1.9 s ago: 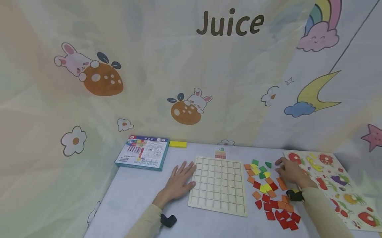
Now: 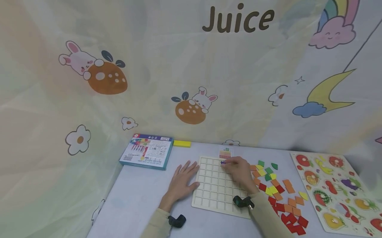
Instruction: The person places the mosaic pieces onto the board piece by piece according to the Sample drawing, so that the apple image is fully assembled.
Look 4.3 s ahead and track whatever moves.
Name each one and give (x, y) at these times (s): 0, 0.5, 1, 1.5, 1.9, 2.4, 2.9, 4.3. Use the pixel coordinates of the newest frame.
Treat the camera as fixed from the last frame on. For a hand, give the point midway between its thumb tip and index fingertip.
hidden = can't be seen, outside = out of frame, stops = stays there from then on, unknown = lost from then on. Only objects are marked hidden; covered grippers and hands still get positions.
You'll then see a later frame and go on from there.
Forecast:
blue half-round mosaic piece: (223, 162) (216, 167) stops
green rounded mosaic piece: (275, 166) (275, 166) (275, 166) (275, 166) (275, 166) (275, 166) (275, 166) (263, 159)
right hand: (225, 165) (219, 169) (217, 170) (218, 171) (218, 171) (247, 157) (276, 166) (264, 160)

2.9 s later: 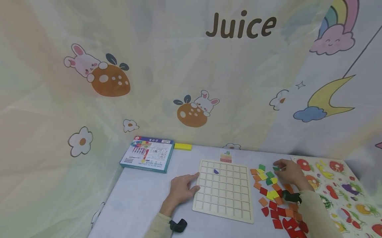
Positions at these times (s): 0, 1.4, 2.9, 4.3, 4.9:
green rounded mosaic piece: (276, 169) (264, 162) (223, 172) (224, 166) (224, 167)
right hand: (277, 169) (265, 163) (226, 172) (227, 166) (238, 163)

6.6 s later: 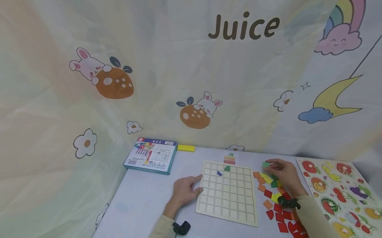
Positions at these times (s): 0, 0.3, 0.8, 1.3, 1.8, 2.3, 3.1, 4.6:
green square mosaic piece: (266, 165) (257, 165) (238, 167) (233, 168) stops
green rounded mosaic piece: (274, 184) hidden hidden hidden hidden hidden (274, 184) (257, 172)
right hand: (267, 165) (258, 166) (240, 169) (235, 170) (237, 170) (249, 166) (276, 185) (255, 173)

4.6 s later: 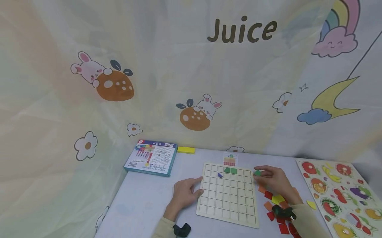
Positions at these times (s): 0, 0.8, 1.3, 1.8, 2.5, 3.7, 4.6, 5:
green rounded mosaic piece: (257, 173) (235, 175) stops
green rounded mosaic piece: (275, 178) (275, 178) (275, 178) (275, 178) (278, 178) (247, 170) (228, 174) (228, 175)
right hand: (255, 174) (234, 178) (236, 178) (242, 174) (279, 179) (248, 172) (228, 178) (230, 177)

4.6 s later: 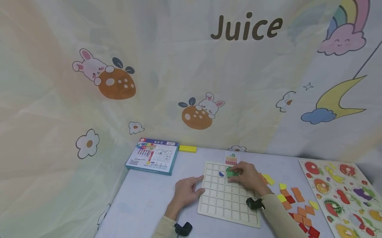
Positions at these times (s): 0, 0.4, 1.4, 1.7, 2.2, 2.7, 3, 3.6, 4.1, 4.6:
yellow mosaic piece: hidden hidden hidden hidden (266, 177) (266, 176) (266, 176) (267, 176) (265, 171) (246, 163)
right hand: (230, 177) (232, 176) (244, 171) (266, 175) (270, 180) (264, 179) (267, 178) (268, 178) (265, 172) (248, 163)

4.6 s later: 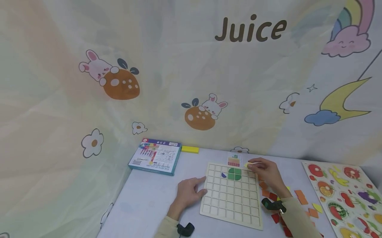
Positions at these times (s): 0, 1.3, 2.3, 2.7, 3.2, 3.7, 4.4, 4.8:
yellow mosaic piece: (248, 165) (211, 179) stops
right hand: (250, 164) (212, 181) (223, 177) (265, 177) (282, 189) (280, 186) (278, 186) (276, 188)

